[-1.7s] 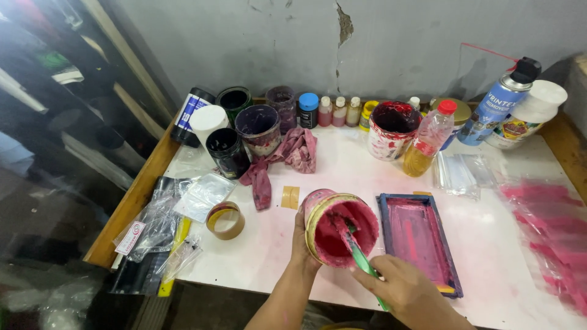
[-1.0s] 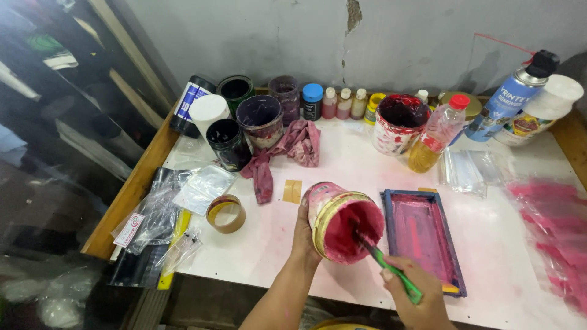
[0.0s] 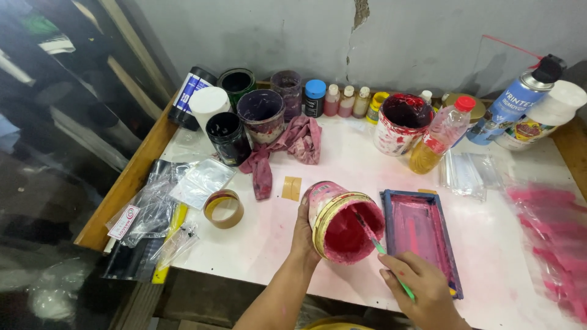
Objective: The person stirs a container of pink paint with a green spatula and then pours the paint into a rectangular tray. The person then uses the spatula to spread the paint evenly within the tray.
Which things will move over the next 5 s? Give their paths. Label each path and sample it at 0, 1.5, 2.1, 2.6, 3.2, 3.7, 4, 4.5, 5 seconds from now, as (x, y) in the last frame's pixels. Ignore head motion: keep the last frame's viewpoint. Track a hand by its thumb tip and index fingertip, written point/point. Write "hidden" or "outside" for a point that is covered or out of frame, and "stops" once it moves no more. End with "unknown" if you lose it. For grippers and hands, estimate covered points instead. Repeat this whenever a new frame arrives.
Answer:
green-handled spatula: (382, 251) (386, 254) (410, 252) (393, 262) (392, 264) (386, 258) (387, 258) (371, 270) (371, 258)
right hand: (385, 271)/(381, 257) (391, 275)/(386, 261) (431, 258)/(420, 252) (402, 279)/(400, 267) (404, 268)/(392, 264) (393, 285)/(390, 264) (393, 280)/(390, 266) (377, 294)/(368, 282) (378, 283)/(370, 262)

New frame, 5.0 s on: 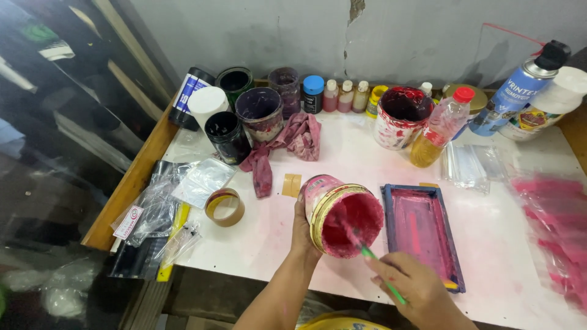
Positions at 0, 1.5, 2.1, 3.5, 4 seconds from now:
green-handled spatula: (369, 255) (389, 256) (377, 263) (383, 258) (382, 256)
right hand: (375, 279)/(367, 258) (393, 272)/(390, 253) (383, 273)/(372, 276) (388, 270)/(382, 258) (387, 269)/(383, 257)

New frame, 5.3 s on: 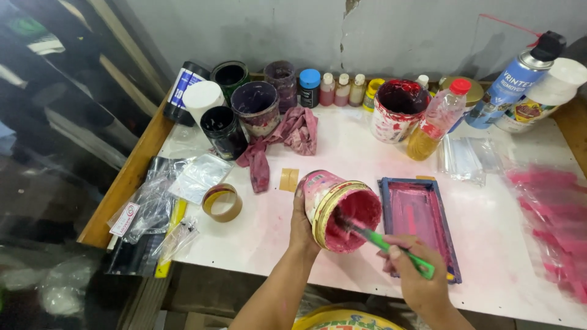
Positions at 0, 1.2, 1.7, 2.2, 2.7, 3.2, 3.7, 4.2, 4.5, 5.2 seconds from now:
right hand: (392, 253)/(384, 241) (383, 255)/(377, 246) (386, 253)/(377, 247) (389, 252)/(387, 241) (386, 255)/(377, 248) (402, 251)/(394, 244) (391, 259)/(382, 253) (384, 257)/(377, 249) (385, 257)/(378, 246) (389, 257)/(383, 248)

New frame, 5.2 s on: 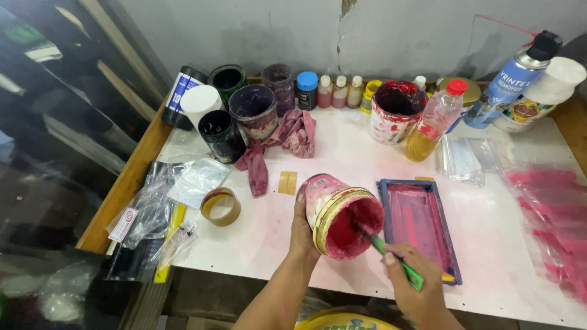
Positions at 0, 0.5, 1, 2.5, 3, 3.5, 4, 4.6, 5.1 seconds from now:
green-handled spatula: (384, 249) (375, 251) (393, 244) (371, 256) (373, 251) (379, 251) (378, 253) (376, 252) (367, 250)
right hand: (388, 258)/(382, 250) (376, 264)/(374, 255) (402, 249)/(395, 242) (377, 265)/(369, 254) (374, 265)/(369, 257) (385, 258)/(378, 251) (389, 257)/(378, 253) (381, 266)/(377, 256) (368, 267)/(361, 257)

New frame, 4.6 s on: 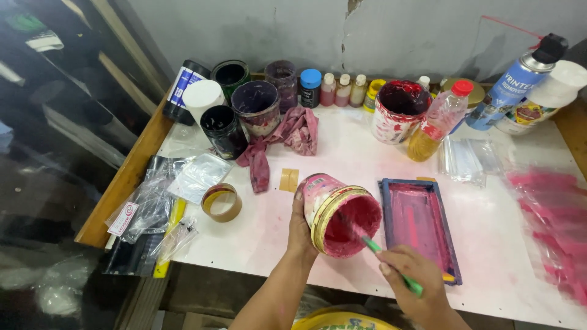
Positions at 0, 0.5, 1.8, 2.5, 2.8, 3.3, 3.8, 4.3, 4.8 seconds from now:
right hand: (382, 266)/(379, 256) (369, 267)/(363, 256) (390, 255)/(381, 246) (393, 264)/(385, 258) (389, 270)/(378, 260) (376, 269)/(371, 259) (385, 264)/(382, 256) (387, 267)/(385, 260) (382, 272)/(380, 264)

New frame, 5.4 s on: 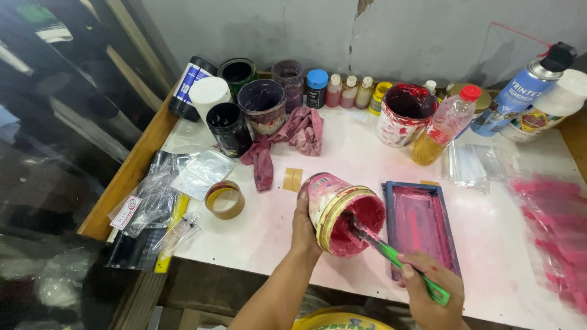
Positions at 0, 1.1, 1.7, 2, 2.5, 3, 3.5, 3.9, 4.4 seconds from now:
green-handled spatula: (396, 258) (377, 254) (384, 262) (393, 254) (381, 255) (380, 263) (385, 257) (390, 255) (377, 260)
left hand: (306, 188)/(315, 182) (306, 188)/(320, 184) (306, 188)/(318, 183) (306, 189)/(316, 182) (308, 189)/(315, 183) (307, 185)/(324, 183) (308, 191)/(316, 185) (307, 191)/(317, 185) (306, 186)/(328, 186)
right hand: (407, 268)/(403, 258) (381, 267)/(375, 257) (394, 270)/(387, 263) (394, 272)/(394, 264) (386, 270)/(382, 259) (390, 275)/(385, 266) (393, 260)/(385, 254) (393, 271)/(392, 260) (387, 272)/(381, 262)

